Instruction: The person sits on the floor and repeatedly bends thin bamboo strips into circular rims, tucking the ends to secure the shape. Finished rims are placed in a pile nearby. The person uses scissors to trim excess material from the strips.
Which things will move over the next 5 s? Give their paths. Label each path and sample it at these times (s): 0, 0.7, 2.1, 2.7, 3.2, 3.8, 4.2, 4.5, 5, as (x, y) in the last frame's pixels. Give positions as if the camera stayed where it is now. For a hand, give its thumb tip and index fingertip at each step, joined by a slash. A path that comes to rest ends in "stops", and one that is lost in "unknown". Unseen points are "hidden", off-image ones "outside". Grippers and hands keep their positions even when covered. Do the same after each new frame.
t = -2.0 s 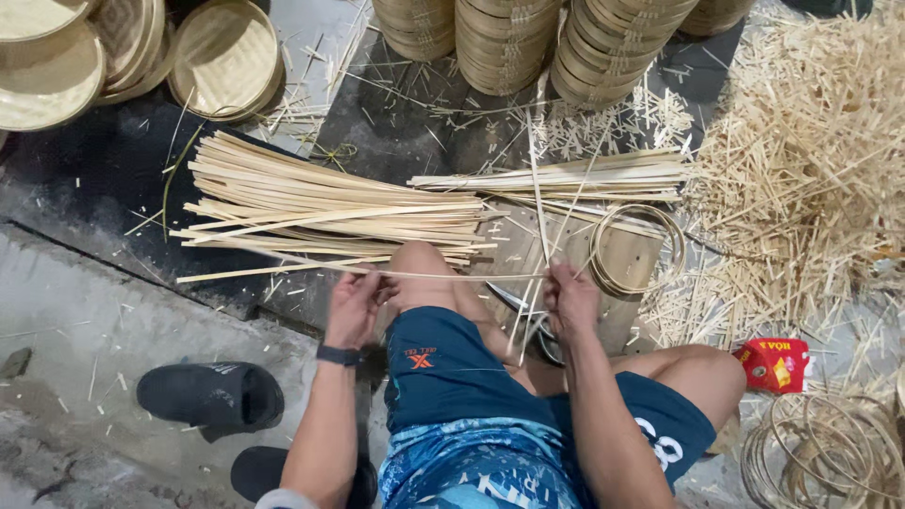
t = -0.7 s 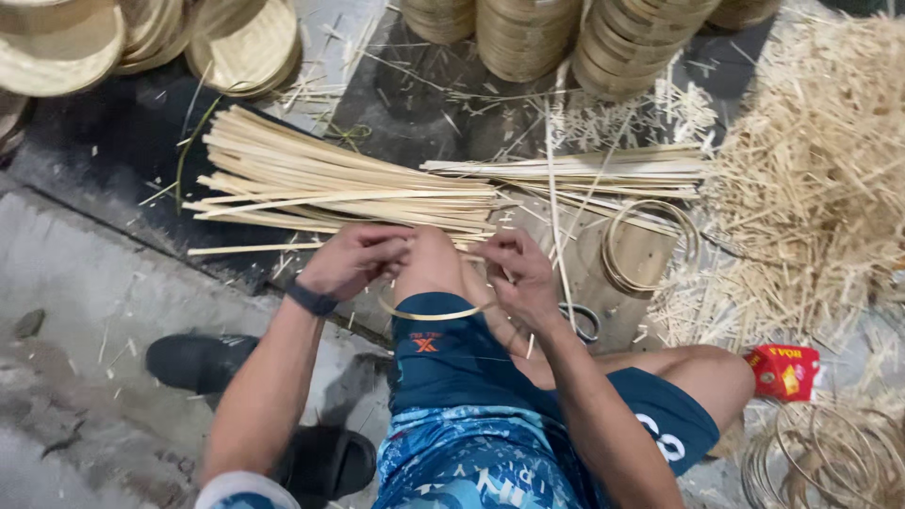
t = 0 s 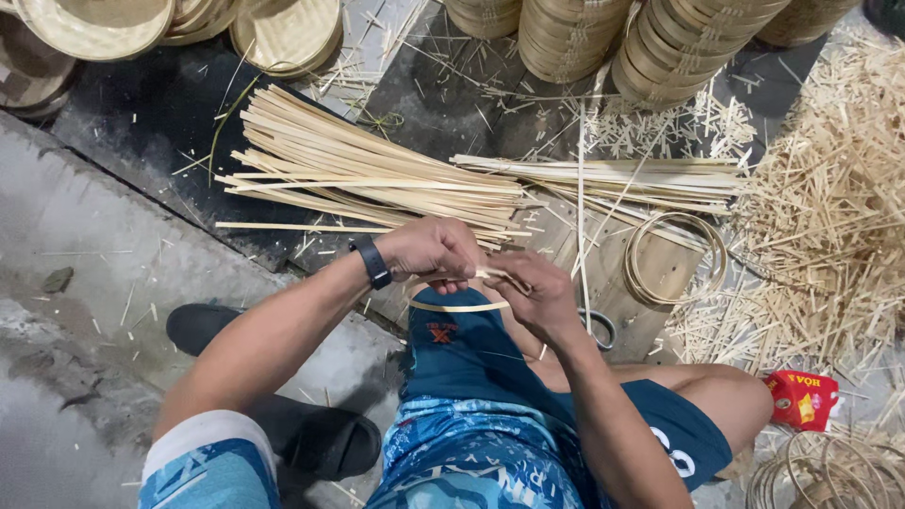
flat bamboo rim strip: (455, 297) (503, 245) (534, 255) (556, 288) (526, 237) (505, 247) (548, 245) (601, 338) (556, 240)
thin bamboo binding strip: (536, 305) (521, 279) (543, 209) (545, 293) (468, 300) (540, 275) (475, 310) (535, 332) (567, 292)
left hand: (471, 268)/(470, 274) (478, 255)/(485, 270) (509, 272)/(514, 280) (527, 306)/(538, 302) (507, 259)/(514, 267) (516, 283)/(523, 280) (518, 266)/(525, 277) (566, 344)/(564, 362) (513, 266)/(526, 277)
right hand: (492, 281)/(490, 266) (524, 274)/(521, 264) (538, 303)/(538, 297) (532, 290)/(528, 282) (531, 319)/(535, 310) (548, 297)/(546, 289) (533, 332)/(521, 317) (558, 275)/(548, 279) (575, 281)/(560, 284)

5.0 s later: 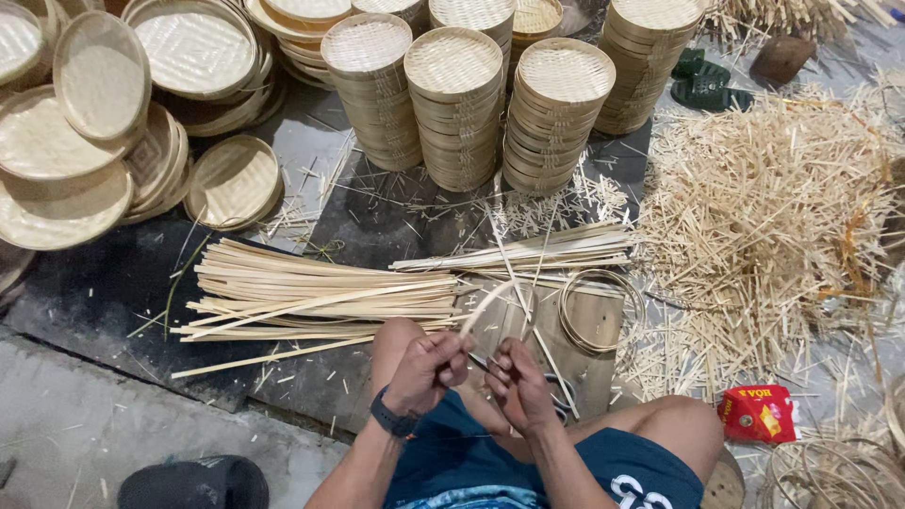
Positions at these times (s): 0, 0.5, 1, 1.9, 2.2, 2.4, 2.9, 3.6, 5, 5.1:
flat bamboo rim strip: (488, 311) (488, 316) (489, 305) (475, 419) (478, 444) (488, 423) (511, 404) (465, 392) (435, 294) (438, 294)
thin bamboo binding strip: (509, 353) (495, 365) (406, 449) (516, 454) (566, 325) (531, 323) (456, 310) (495, 356) (473, 459) (542, 422)
left hand: (456, 340)/(470, 348) (463, 352)/(474, 354) (459, 344)/(464, 324) (461, 342)/(476, 347) (485, 363)/(487, 359) (485, 366)/(485, 369) (488, 355)/(490, 356) (485, 342)/(486, 359) (456, 353)/(462, 341) (459, 356)/(466, 342)
right hand: (515, 343)/(504, 349) (465, 341)/(462, 345) (483, 366)/(475, 352) (486, 334)/(487, 331) (521, 284)/(516, 280) (552, 282)/(546, 272) (484, 352)/(480, 349) (495, 354)/(495, 351) (459, 378)/(468, 398) (503, 355)/(503, 386)

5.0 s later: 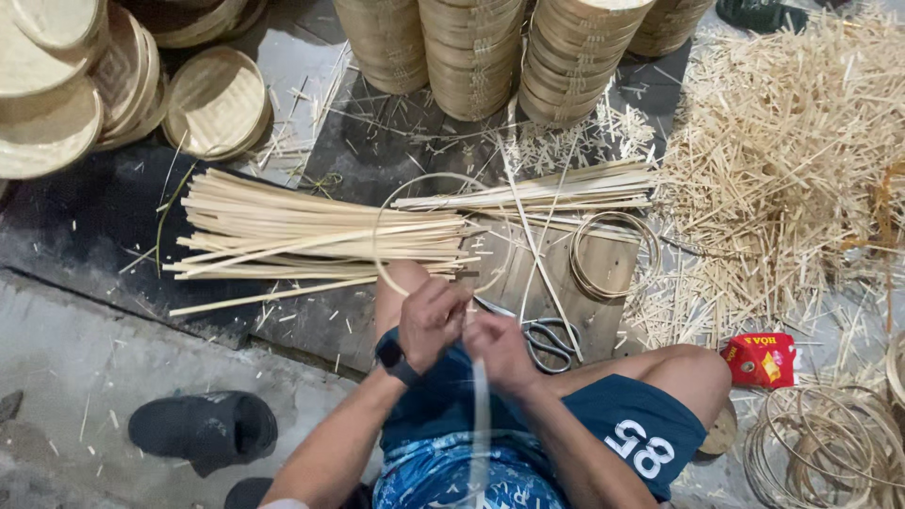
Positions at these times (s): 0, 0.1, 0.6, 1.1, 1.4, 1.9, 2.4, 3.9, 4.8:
flat bamboo rim strip: (441, 240) (445, 241) (479, 234) (509, 237) (493, 247) (520, 355) (510, 415) (608, 255) (608, 255)
thin bamboo binding strip: (481, 410) (555, 378) (506, 398) (609, 383) (604, 293) (538, 415) (502, 352) (552, 443) (538, 425)
left hand: (465, 305)/(471, 292) (467, 307)/(476, 294) (499, 307)/(510, 297) (510, 314)/(523, 298) (486, 282)/(482, 270) (502, 291)/(502, 298) (495, 294)/(508, 344) (357, 261)/(358, 271) (334, 239)/(331, 238)
right hand: (467, 330)/(476, 350) (516, 309)/(514, 340) (498, 341)/(508, 361) (564, 331)/(562, 341) (660, 290)/(649, 282) (550, 303)/(553, 282) (496, 365)/(500, 351) (606, 321)/(595, 331) (519, 324)/(515, 338)

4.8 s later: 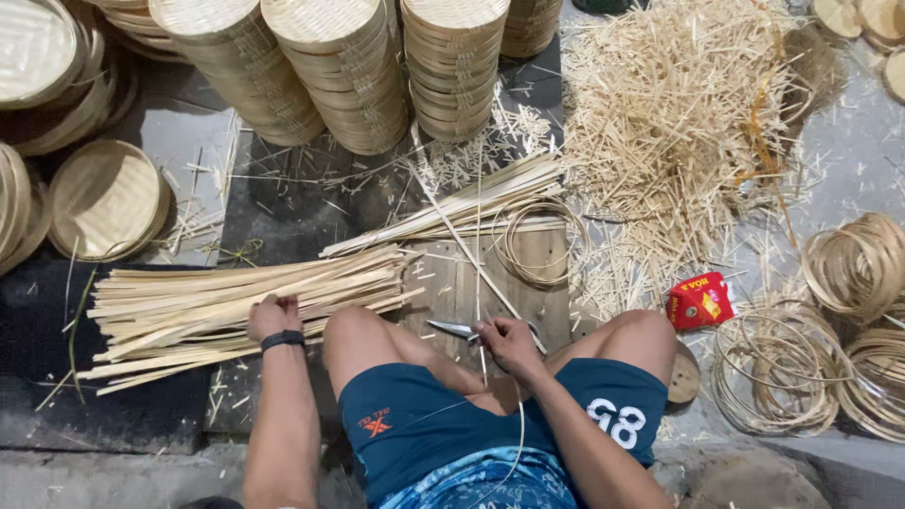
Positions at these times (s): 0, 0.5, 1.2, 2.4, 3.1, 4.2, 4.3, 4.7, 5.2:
flat bamboo rim strip: (269, 304) (357, 303) (380, 352) (369, 355) (387, 305) (402, 296) (387, 299) (419, 287) (452, 301)
thin bamboo binding strip: (519, 417) (477, 401) (445, 381) (441, 421) (439, 413) (454, 423) (396, 446) (440, 303) (459, 332)
left hand: (272, 288)/(268, 288) (345, 309)/(335, 298) (257, 329)/(270, 333) (369, 333)/(374, 339) (352, 294)/(371, 294) (416, 321)/(420, 316) (418, 324)/(422, 321) (416, 315)/(421, 325) (426, 339)/(437, 337)
right hand: (477, 324)/(478, 339) (492, 280)/(485, 279) (466, 259)/(469, 244) (384, 333)/(376, 323) (417, 295)/(418, 292) (445, 306)/(445, 291) (438, 311)/(436, 297) (452, 334)/(450, 332) (444, 303)/(429, 299)

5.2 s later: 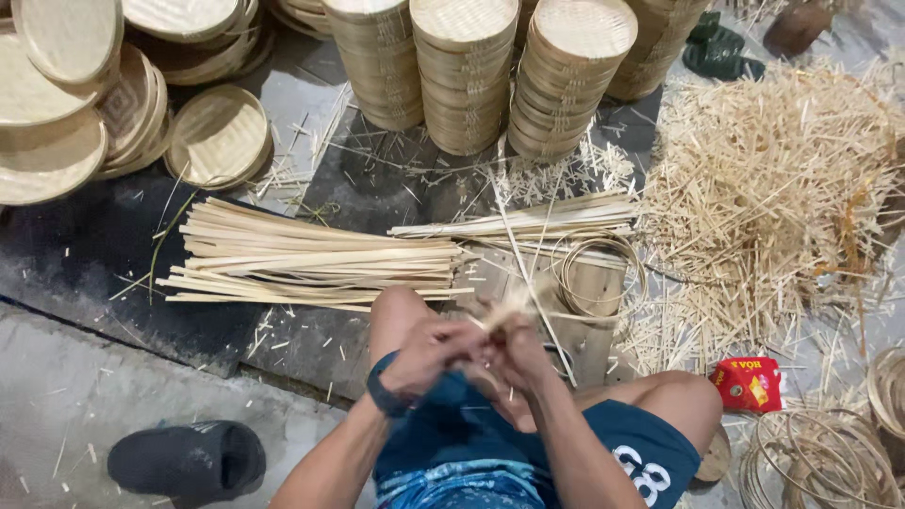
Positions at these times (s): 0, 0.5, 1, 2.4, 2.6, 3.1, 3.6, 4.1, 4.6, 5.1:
flat bamboo rim strip: (502, 308) (448, 293) (558, 370) (453, 292) (487, 283) (524, 301) (460, 341) (479, 361) (455, 291) (461, 308)
thin bamboo binding strip: (502, 339) (462, 314) (516, 323) (459, 307) (425, 355) (478, 334) (433, 428) (442, 368) (468, 267) (449, 404)
left hand: (469, 338)/(480, 339) (472, 340)/(477, 336) (516, 386)/(522, 397) (475, 342)/(491, 334) (453, 312)/(460, 295) (484, 317)/(482, 302) (470, 301)/(473, 300) (480, 299)/(478, 309) (424, 278)/(419, 276) (422, 327)/(432, 309)
right hand: (494, 308)/(479, 301) (474, 339)/(470, 326) (474, 322)/(476, 318) (484, 338)/(478, 322) (485, 342)/(478, 334) (485, 308)/(461, 303) (472, 330)/(472, 318) (490, 309)/(496, 303) (526, 293)/(518, 287) (437, 318)/(442, 341)

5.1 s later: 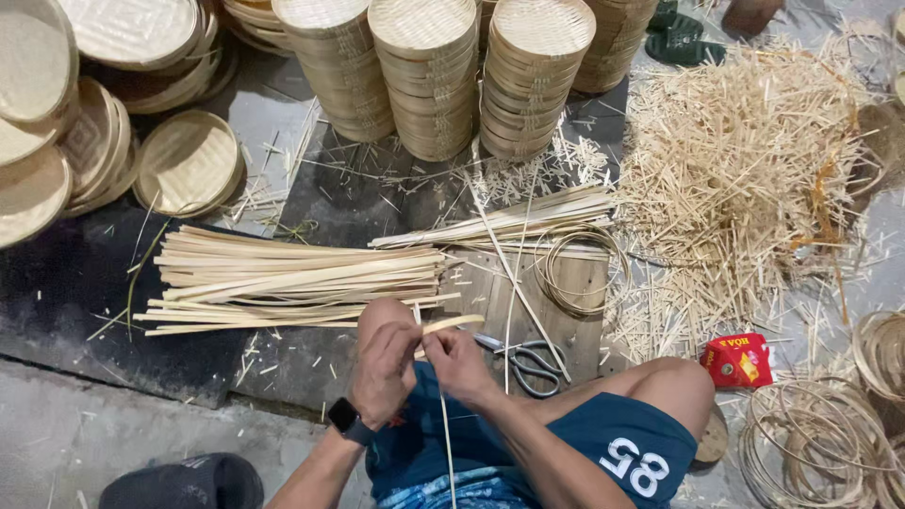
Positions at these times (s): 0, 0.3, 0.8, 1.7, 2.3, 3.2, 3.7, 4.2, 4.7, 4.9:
flat bamboo rim strip: (450, 325) (450, 337) (409, 268) (466, 382) (481, 392) (535, 248) stops
flat bamboo rim strip: hidden hidden hidden hidden hidden (321, 311) (371, 323) (398, 335) (399, 351) (400, 351)
thin bamboo binding strip: (445, 424) (446, 427) (540, 412) (468, 360) (481, 345) (548, 357) (538, 320) (595, 310) (442, 345) (425, 365)
left hand: (412, 348)/(420, 330) (405, 341)/(413, 330) (440, 340)/(445, 335) (458, 292)/(477, 328) (459, 282)/(471, 324) (338, 285)/(340, 290) (386, 323)/(385, 320) (196, 340)/(219, 303) (379, 316)/(380, 325) (402, 322)/(403, 332)
right hand: (427, 337)/(434, 360) (429, 406)/(450, 422) (493, 357)/(500, 358) (483, 335)/(474, 330) (498, 328)/(495, 316) (533, 351)/(530, 360) (509, 311)/(494, 313) (560, 283)/(569, 278) (442, 330)/(410, 316) (433, 336)/(404, 328)

